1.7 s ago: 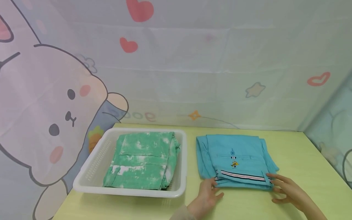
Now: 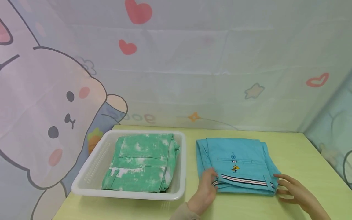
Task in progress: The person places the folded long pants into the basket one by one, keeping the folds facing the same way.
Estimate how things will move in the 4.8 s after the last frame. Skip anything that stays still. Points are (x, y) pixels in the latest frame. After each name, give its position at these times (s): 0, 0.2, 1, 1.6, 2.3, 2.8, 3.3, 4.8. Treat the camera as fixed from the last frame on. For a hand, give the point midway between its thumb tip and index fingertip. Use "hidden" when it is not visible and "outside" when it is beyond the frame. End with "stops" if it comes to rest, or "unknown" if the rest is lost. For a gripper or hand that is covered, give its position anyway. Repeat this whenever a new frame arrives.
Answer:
folded light blue pants: (237, 164) (237, 164) (237, 164) (237, 164) (237, 164) (237, 164) (237, 165) (244, 169)
left hand: (212, 166) (210, 162) (198, 155) (195, 154) (193, 152) (194, 153) (196, 152) (204, 157)
right hand: (269, 173) (270, 171) (271, 161) (269, 157) (267, 157) (266, 159) (265, 161) (267, 167)

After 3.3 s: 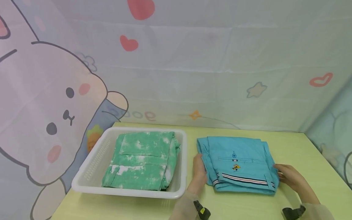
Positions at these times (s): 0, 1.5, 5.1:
folded light blue pants: (238, 164) (244, 169) (249, 171)
left hand: (197, 151) (205, 156) (215, 157)

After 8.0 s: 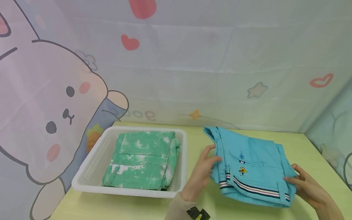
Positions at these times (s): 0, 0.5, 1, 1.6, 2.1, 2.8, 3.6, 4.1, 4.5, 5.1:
folded light blue pants: (251, 167) (246, 167) (240, 167) (235, 166) (229, 166) (220, 163) (210, 159) (203, 156) (198, 155) (191, 155)
left hand: (216, 149) (211, 148) (205, 148) (200, 147) (195, 148) (185, 145) (174, 144) (168, 142) (163, 141) (156, 141)

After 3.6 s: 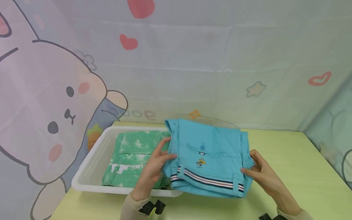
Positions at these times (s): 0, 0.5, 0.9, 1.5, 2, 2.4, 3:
folded light blue pants: (208, 158) (201, 155) (196, 154) (189, 155) (182, 154) (178, 154) (172, 153)
left hand: (173, 143) (167, 142) (162, 141) (155, 141) (149, 142) (146, 142) (141, 141)
right hand: (238, 161) (233, 158) (228, 156) (222, 156) (214, 155) (211, 155) (204, 155)

